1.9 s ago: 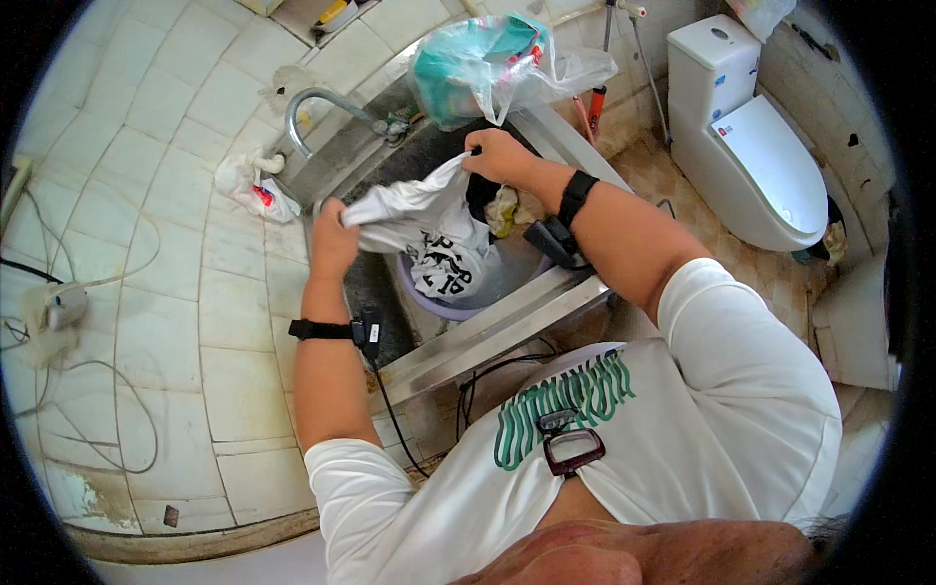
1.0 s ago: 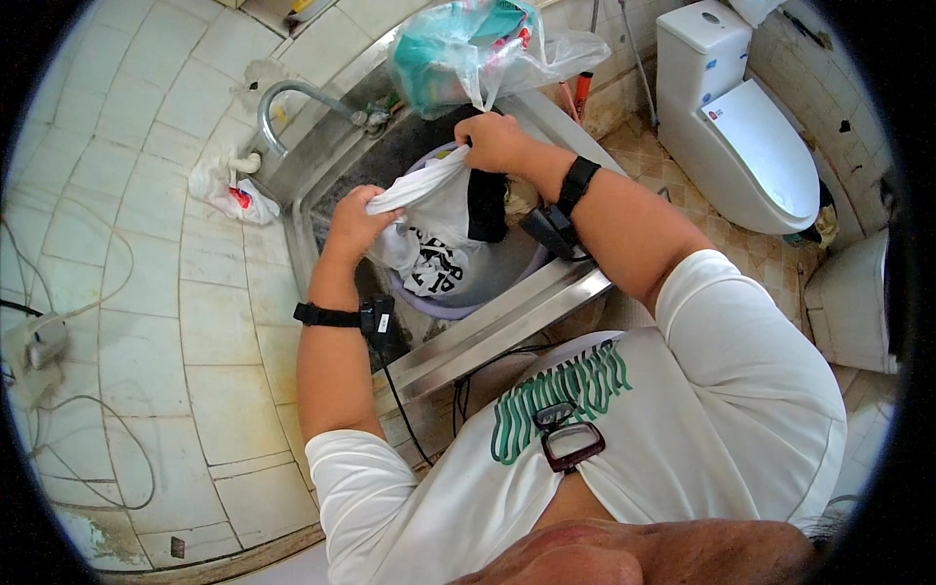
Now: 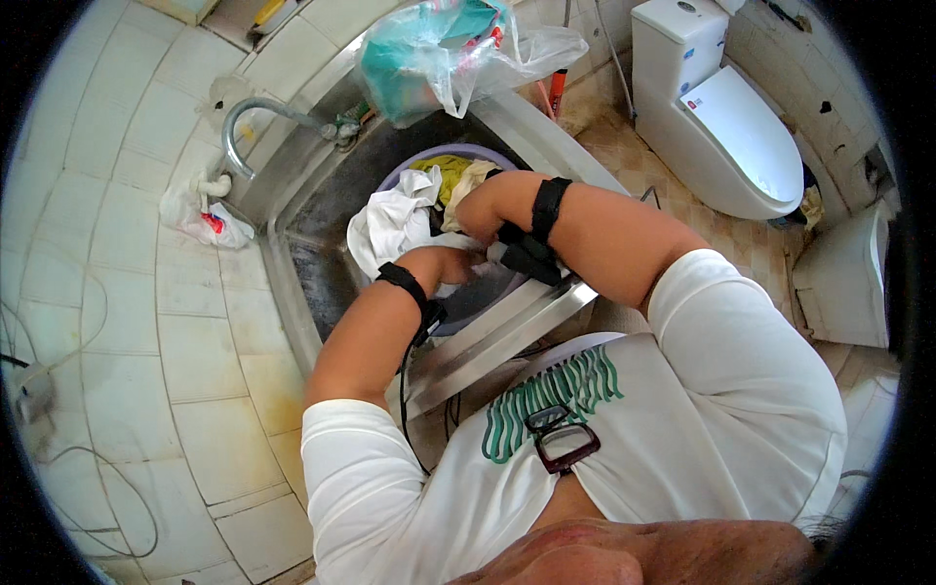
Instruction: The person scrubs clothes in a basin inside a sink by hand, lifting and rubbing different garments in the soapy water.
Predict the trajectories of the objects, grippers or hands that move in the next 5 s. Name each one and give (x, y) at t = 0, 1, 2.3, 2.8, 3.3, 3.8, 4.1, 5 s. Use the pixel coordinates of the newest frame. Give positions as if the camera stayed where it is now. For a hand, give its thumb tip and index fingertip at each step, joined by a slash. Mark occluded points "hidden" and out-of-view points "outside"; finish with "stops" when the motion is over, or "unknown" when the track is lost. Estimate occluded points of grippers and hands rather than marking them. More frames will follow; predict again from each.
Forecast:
white shirt with black lettering and black panels: (407, 227) (421, 231) (413, 240) (410, 233) (407, 233) (407, 233) (394, 246) (407, 233)
left hand: (469, 274)/(490, 258) (356, 214)/(379, 196) (424, 202)/(440, 187) (422, 206)/(439, 188) (421, 200)/(443, 187) (424, 203)/(444, 188) (406, 210)/(430, 192) (426, 195)/(441, 185)
right hand: (492, 237)/(488, 232) (410, 199)/(405, 187) (418, 197)/(429, 184) (416, 197)/(429, 187) (415, 197)/(430, 187) (410, 201)/(425, 191) (404, 235)/(417, 219) (417, 190)/(430, 186)

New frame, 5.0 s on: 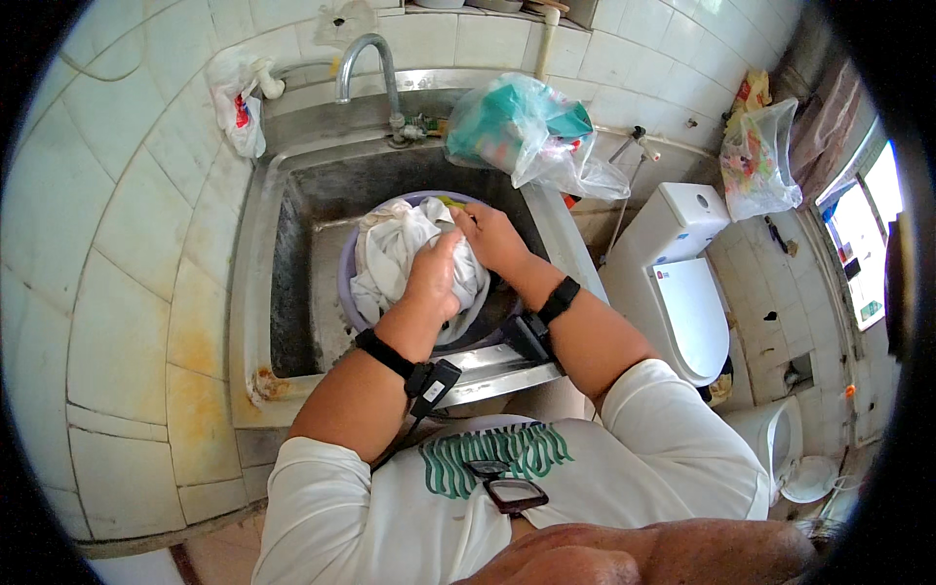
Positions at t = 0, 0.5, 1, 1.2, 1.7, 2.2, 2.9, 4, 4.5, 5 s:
white shirt with black lettering and black panels: (414, 249) (413, 252) (429, 247) (446, 258) (428, 251) (445, 239) (424, 251) (446, 268) (417, 272) (419, 270)
left hand: (453, 228)/(466, 228) (450, 233)/(473, 234) (460, 230)/(479, 230) (444, 212)/(469, 216) (391, 190)/(417, 195) (401, 206)/(395, 201) (402, 212)/(426, 214) (442, 231)/(430, 219) (355, 189)/(344, 186) (402, 235)/(401, 219)
right hand: (451, 219)/(458, 223) (452, 213)/(456, 222) (462, 198)/(472, 213) (470, 191)/(476, 205) (441, 235)/(432, 239) (490, 180)/(479, 180) (427, 249)/(429, 240) (461, 196)/(463, 212) (447, 253)/(455, 252) (481, 263)/(467, 245)

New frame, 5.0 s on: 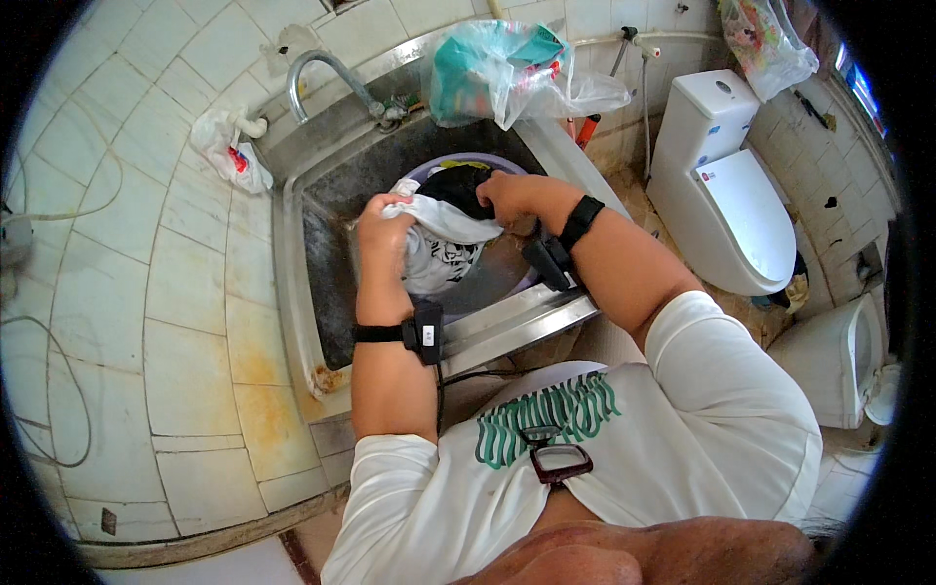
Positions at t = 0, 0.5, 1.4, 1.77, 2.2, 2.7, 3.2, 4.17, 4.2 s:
white shirt with black lettering and black panels: (440, 238) (440, 239) (444, 220) (458, 222) (458, 219) (464, 227) stops
left hand: (411, 212)/(406, 197) (423, 218)/(417, 200) (471, 298)/(477, 282) (476, 278)/(466, 266) (420, 188)/(435, 187) (432, 189)/(458, 183) (446, 187)/(470, 185) (449, 180)/(464, 179) (447, 182)/(461, 180)
right hand: (501, 213)/(484, 200) (469, 216)/(467, 203) (523, 273)/(527, 273) (493, 242)/(494, 238) (447, 176)/(451, 177) (438, 182)/(453, 184) (434, 187)/(452, 190) (450, 173)/(449, 177) (451, 171)/(449, 175)

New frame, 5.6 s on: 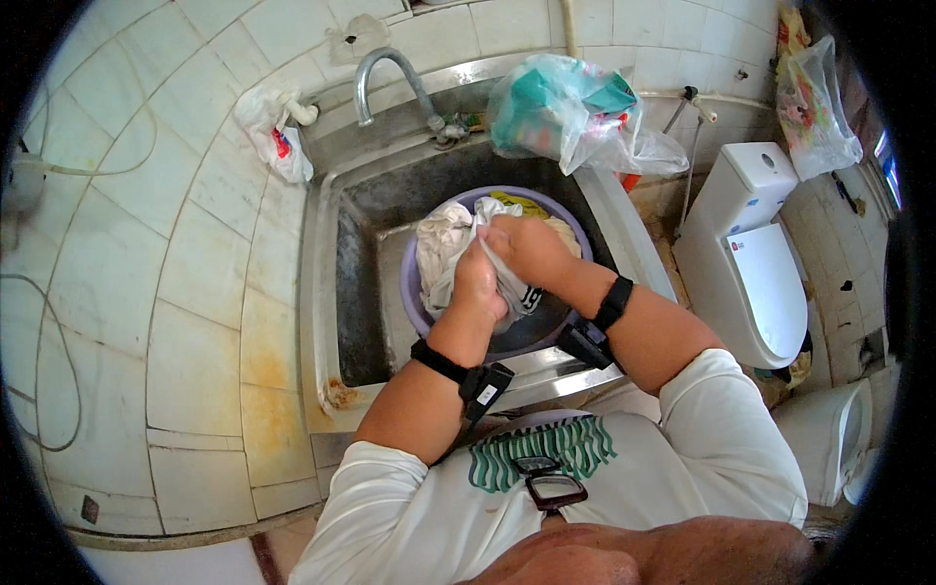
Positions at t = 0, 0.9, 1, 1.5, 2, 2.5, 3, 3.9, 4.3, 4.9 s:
white shirt with black lettering and black panels: (497, 271) (491, 242) (506, 274) (509, 268) (514, 270) (513, 269) (509, 266) (511, 263) (506, 267) (491, 254)
left hand: (480, 226)/(507, 225) (486, 231)/(510, 233) (490, 228)/(513, 230) (492, 223)/(520, 226) (503, 221)/(524, 223) (496, 223)/(517, 223) (502, 230)/(524, 230) (486, 224)/(504, 228) (446, 215)/(464, 218) (472, 226)/(491, 219)
right hand: (484, 235)/(496, 244) (480, 246)/(496, 249) (485, 233)/(500, 239) (490, 222)/(502, 225) (499, 212)/(511, 222) (493, 218)/(505, 228) (490, 226)/(505, 233) (499, 211)/(502, 219) (490, 226)/(496, 223) (477, 252)/(491, 242)

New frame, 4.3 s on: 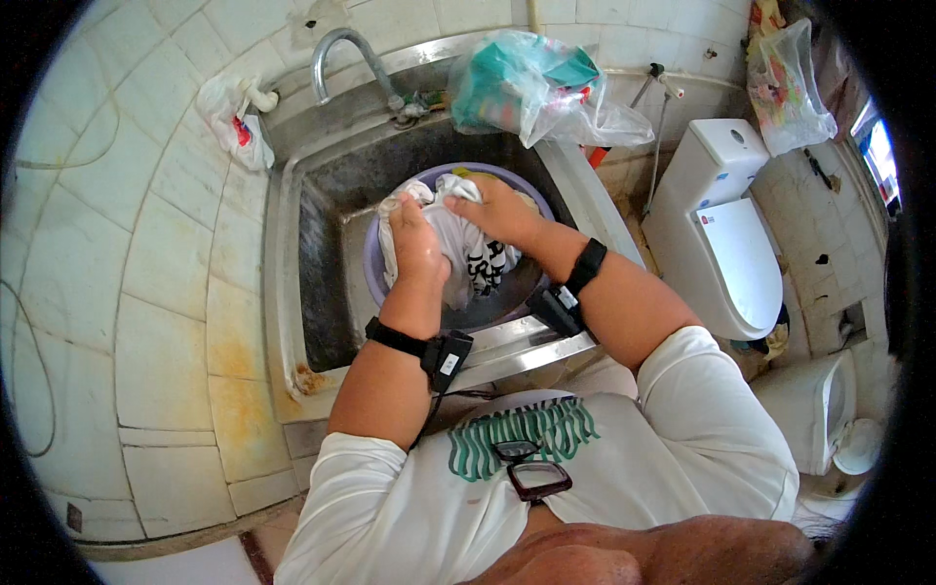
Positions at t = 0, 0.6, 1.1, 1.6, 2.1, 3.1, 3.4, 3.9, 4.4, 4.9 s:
white shirt with black lettering and black panels: (468, 243) (451, 229) (457, 228) (463, 237) (480, 227) (465, 247) (473, 249) (461, 240) (439, 247) (438, 196)
left hand: (405, 194)/(424, 196) (432, 202)/(451, 195) (439, 203)/(467, 199) (440, 202)/(469, 196) (457, 204)/(449, 188) (411, 194)/(433, 189) (443, 193)/(467, 189) (434, 205)/(428, 196) (374, 187)/(379, 181) (345, 147)/(352, 126)
right hand: (449, 201)/(456, 198) (436, 226)/(451, 216) (434, 222)/(453, 218) (440, 220)/(451, 209) (492, 145)/(484, 163) (439, 227)/(444, 207) (449, 188)/(462, 188) (462, 166)/(464, 181) (457, 233)/(454, 219) (478, 147)/(466, 136)

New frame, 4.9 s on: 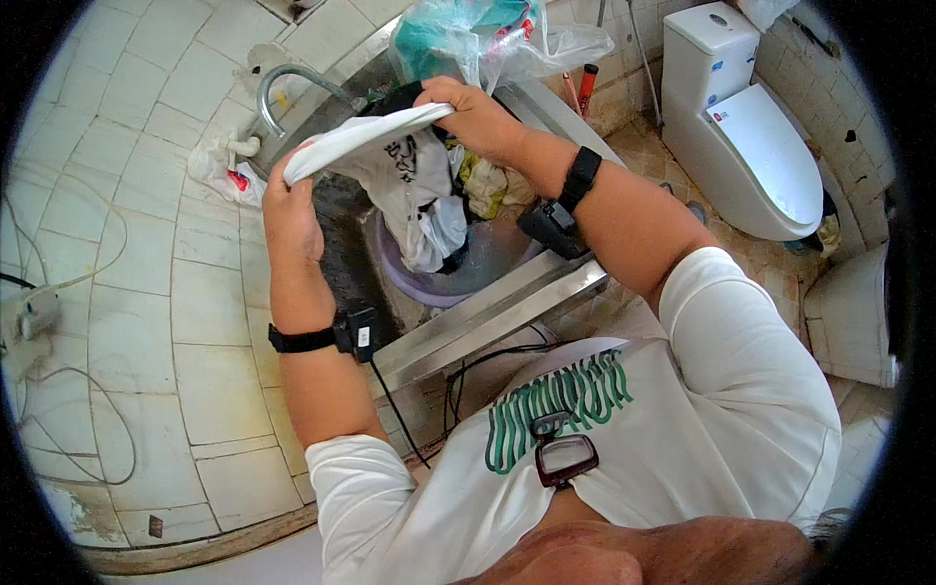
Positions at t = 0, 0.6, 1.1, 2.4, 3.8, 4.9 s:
white shirt with black lettering and black panels: (408, 178) (434, 206) (445, 203) (439, 199) (457, 206) (430, 198)
left hand: (311, 169)/(311, 148) (449, 256)/(479, 239) (479, 269)/(494, 252) (385, 192)/(404, 174) (415, 185)/(436, 170) (385, 181)/(394, 175)
right hand: (429, 121)/(413, 116) (514, 234)/(494, 232) (504, 244)/(512, 231) (435, 157)/(445, 159) (421, 180)/(434, 169) (438, 191)/(426, 160)

